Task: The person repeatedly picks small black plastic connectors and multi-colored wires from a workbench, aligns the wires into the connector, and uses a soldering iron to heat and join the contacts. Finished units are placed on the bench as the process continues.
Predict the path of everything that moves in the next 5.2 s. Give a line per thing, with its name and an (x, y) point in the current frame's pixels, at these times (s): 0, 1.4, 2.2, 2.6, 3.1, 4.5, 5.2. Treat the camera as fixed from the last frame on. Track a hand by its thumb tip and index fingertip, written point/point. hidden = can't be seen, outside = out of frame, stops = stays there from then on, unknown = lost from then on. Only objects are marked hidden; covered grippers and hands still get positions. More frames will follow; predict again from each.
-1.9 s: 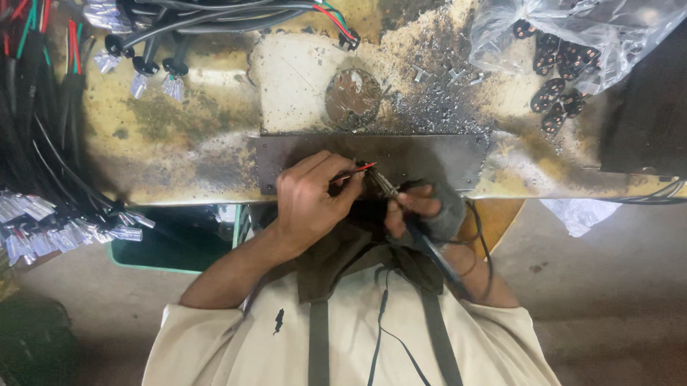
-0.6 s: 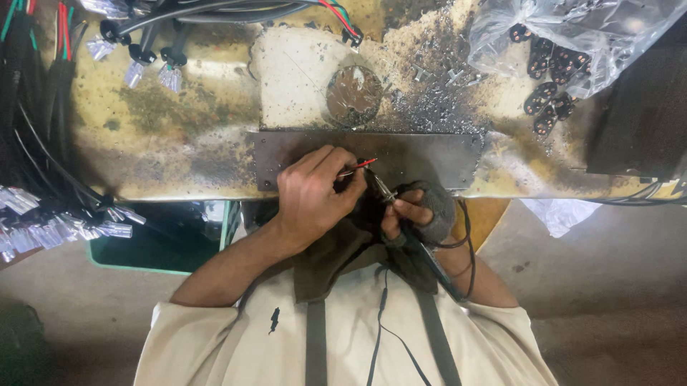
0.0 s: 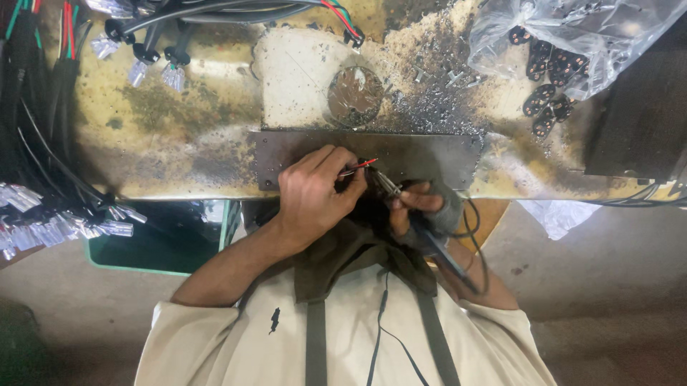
blue-handled soldering iron: (419, 225) (392, 194) (410, 193) (420, 186) (412, 187) (400, 204) (405, 231)
black cable with colored wires: (347, 173) (347, 173) (343, 178) (344, 179) (320, 139) (340, 180) (343, 178)
small round black connector: (362, 164) hidden hidden hidden (347, 134) hidden (364, 166)
left hand: (359, 169)/(349, 166) (353, 181)/(343, 165) (361, 172)/(357, 163) (363, 176)/(360, 169) (333, 122)/(321, 131) (358, 172)/(348, 170) (358, 174)/(347, 173)
right hand: (410, 204)/(416, 203) (361, 170)/(379, 176) (373, 167)/(379, 169) (372, 167)/(395, 153) (372, 169)/(394, 162) (387, 198)/(414, 169) (385, 215)/(384, 222)

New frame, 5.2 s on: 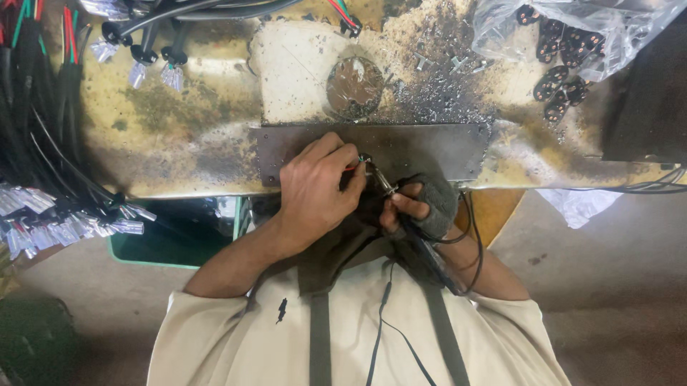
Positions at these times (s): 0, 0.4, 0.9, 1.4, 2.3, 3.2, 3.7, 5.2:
blue-handled soldering iron: (411, 222) (429, 217) (420, 228) (431, 219) (513, 150) (580, 68) (511, 139) (429, 191)
clear plastic bag of connectors: (574, 32) (574, 32) (574, 32) (574, 32) (574, 32) outside (598, 9) (598, 9)
right hand: (391, 207)/(390, 214) (409, 180)/(416, 178) (398, 205)/(406, 202) (407, 184)/(408, 187) (491, 113)/(517, 97) (565, 7)/outside (490, 100)/(537, 89) (439, 166)/(436, 150)

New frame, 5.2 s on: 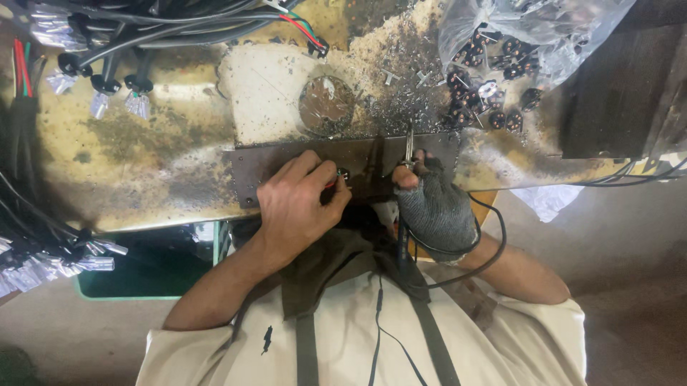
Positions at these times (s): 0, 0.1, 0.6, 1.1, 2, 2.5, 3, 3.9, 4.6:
blue-handled soldering iron: (406, 204) (403, 203) (452, 190) (409, 192) (408, 185) (412, 186) (405, 189) (425, 180) (414, 192)
black cable with colored wires: hidden hidden hidden hidden hidden (16, 155) (146, 168) (338, 187) (342, 179)
small round black connector: (421, 163) (419, 162) (416, 153) (362, 169) (350, 165) stops
left hand: (341, 179)/(328, 182) (343, 179)/(329, 182) (343, 175)/(329, 181) (346, 177)/(334, 176) (73, 139)/outside (31, 152)/(12, 153) outside (356, 187)/(351, 179) (342, 182)/(339, 174)
right hand: (413, 179)/(409, 165) (413, 181)/(407, 165) (430, 156)/(457, 148) (363, 177)/(397, 156) (363, 175)/(400, 155) (371, 170)/(409, 149) (375, 178)/(389, 159) (376, 176)/(415, 156) (364, 176)/(392, 164)

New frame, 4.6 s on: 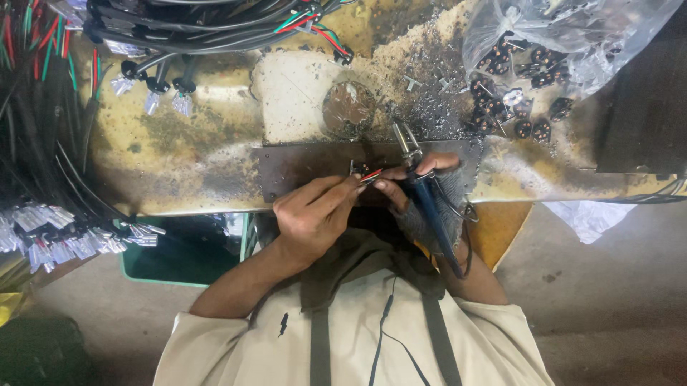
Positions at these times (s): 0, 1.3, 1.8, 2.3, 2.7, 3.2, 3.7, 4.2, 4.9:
blue-handled soldering iron: (426, 200) (395, 202) (426, 231) (429, 230) (421, 228) (434, 232) (433, 231) (425, 232) (396, 217)
black cable with colored wires: (356, 184) (331, 166) (340, 181) (343, 179) stops
left hand: (355, 187)/(352, 179) (351, 162)/(343, 162) (357, 178)/(350, 173) stops
right hand: (379, 183)/(406, 173) (361, 188)/(384, 174) (400, 204)/(410, 205) (399, 211)/(407, 215) (393, 208)/(404, 208) (412, 204)/(419, 204) (408, 211)/(404, 220) (408, 204)/(416, 208) (392, 220)/(377, 210)

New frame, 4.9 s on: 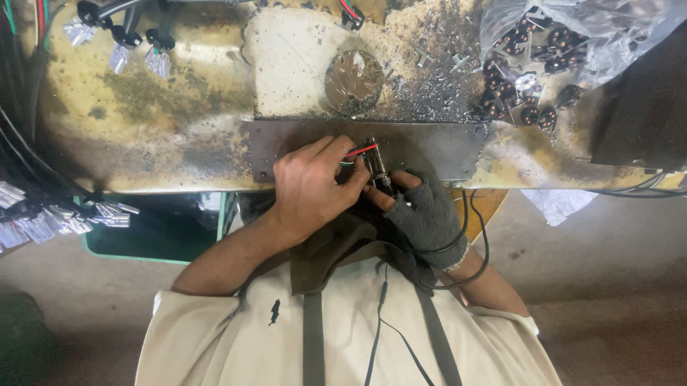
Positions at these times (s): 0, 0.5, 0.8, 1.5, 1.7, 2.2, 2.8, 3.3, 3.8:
blue-handled soldering iron: (393, 202) (404, 187) (412, 189) (417, 182) (418, 186) (384, 190) (392, 195) (402, 222) (408, 223)
black cable with colored wires: (345, 160) (344, 161) (338, 160) (324, 148) (314, 133) (330, 171) (336, 167) (335, 169) (330, 168)
left hand: (360, 160)/(348, 155) (356, 173)/(349, 148) (356, 164)/(355, 145) (338, 134)/(336, 132) (332, 116)/(321, 118) (346, 154)/(336, 163) (345, 164)/(338, 162) stops
right hand: (387, 204)/(374, 193) (372, 161)/(382, 148) (369, 159)/(371, 150) (371, 161)/(383, 161) (368, 165)/(381, 163) (355, 172)/(381, 162) (376, 160)/(380, 177) (379, 193)/(393, 185) (382, 192)/(394, 197)

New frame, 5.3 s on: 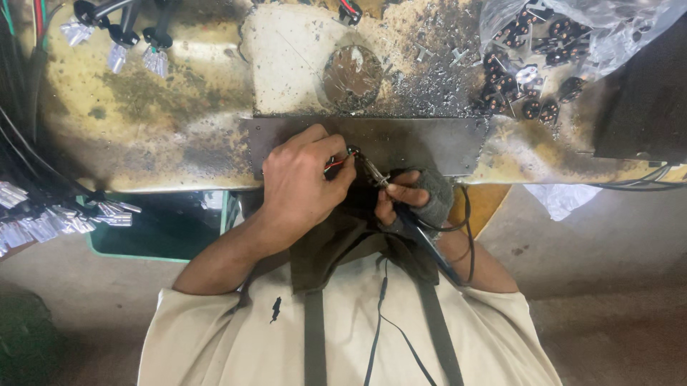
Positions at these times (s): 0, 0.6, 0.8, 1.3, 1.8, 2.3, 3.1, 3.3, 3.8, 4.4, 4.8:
blue-handled soldering iron: (407, 217) (422, 214) (424, 213) (438, 193) (513, 110) (453, 168) (458, 146) (407, 167) (402, 171) stops
small round black connector: hidden hidden hidden hidden hidden (429, 128) (416, 125) (374, 140) (369, 145) (360, 137) (360, 137)
left hand: (351, 159)/(338, 160) (350, 160)/(339, 159) (350, 160)/(338, 159) (351, 158)/(337, 159) (351, 152)/(339, 154) (352, 151)/(337, 155) (353, 149)/(338, 153) (353, 152)/(339, 153) (345, 150)/(323, 139) (153, 23)/outside outside
right hand: (391, 177)/(398, 173) (402, 184)/(407, 183) (403, 184)/(408, 184) (407, 186)/(418, 166) (503, 87)/(507, 80) (423, 137)/(444, 132) (400, 133)/(440, 103) (365, 145)/(402, 130) stops

